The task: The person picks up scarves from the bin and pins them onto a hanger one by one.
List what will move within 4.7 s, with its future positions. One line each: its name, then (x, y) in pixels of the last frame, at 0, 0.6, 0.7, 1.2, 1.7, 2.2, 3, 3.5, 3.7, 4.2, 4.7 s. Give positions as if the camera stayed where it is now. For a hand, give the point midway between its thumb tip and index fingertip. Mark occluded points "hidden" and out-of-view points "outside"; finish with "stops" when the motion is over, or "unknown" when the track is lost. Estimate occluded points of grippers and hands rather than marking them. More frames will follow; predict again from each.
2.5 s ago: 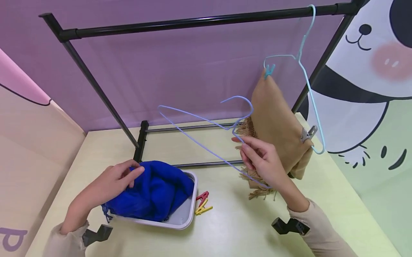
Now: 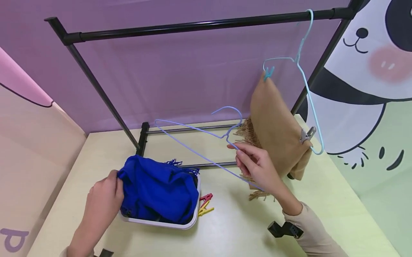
blue scarf: (158, 189) (146, 171) (148, 168) (168, 185) (170, 192) (171, 196) (137, 174) (175, 180) (185, 181) (187, 159) (194, 184)
lavender-blue wire hanger: (225, 137) (223, 134) (223, 133) (221, 135) (213, 139) (214, 143) (196, 136) (198, 124) (188, 136) (159, 182) (189, 130)
white plastic bin: (164, 222) (164, 222) (164, 222) (164, 222) (164, 222) (164, 222) (164, 222) (164, 222) (164, 222) (156, 205) (157, 203)
left hand: (131, 177) (102, 140) (106, 135) (167, 154) (171, 171) (176, 170) (116, 121) (179, 134) (195, 131) (184, 130) (186, 131)
right hand: (239, 151) (238, 148) (238, 148) (236, 149) (228, 151) (228, 153) (211, 143) (211, 135) (205, 143) (185, 179) (205, 140)

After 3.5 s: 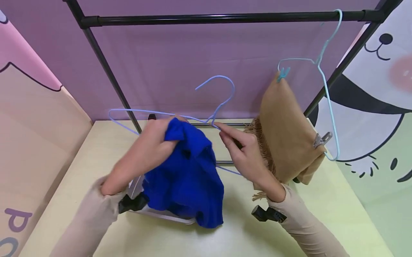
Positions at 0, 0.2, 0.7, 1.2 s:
blue scarf: (185, 175) (193, 176) (194, 154) (201, 180)
lavender-blue wire hanger: (210, 120) (201, 131) (171, 176) (202, 125)
white plastic bin: (162, 213) (162, 213) (167, 199) (171, 198)
left hand: (192, 129) (206, 127) (193, 124) (196, 126)
right hand: (223, 131) (217, 140) (196, 174) (218, 136)

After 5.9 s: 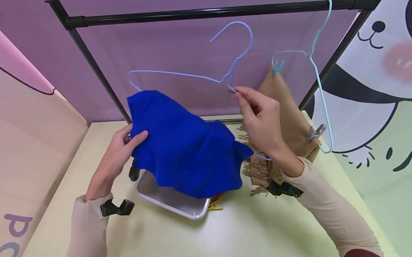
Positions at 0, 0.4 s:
blue scarf: (185, 146) (189, 155)
lavender-blue wire hanger: (227, 78) (211, 87)
right hand: (239, 94) (227, 102)

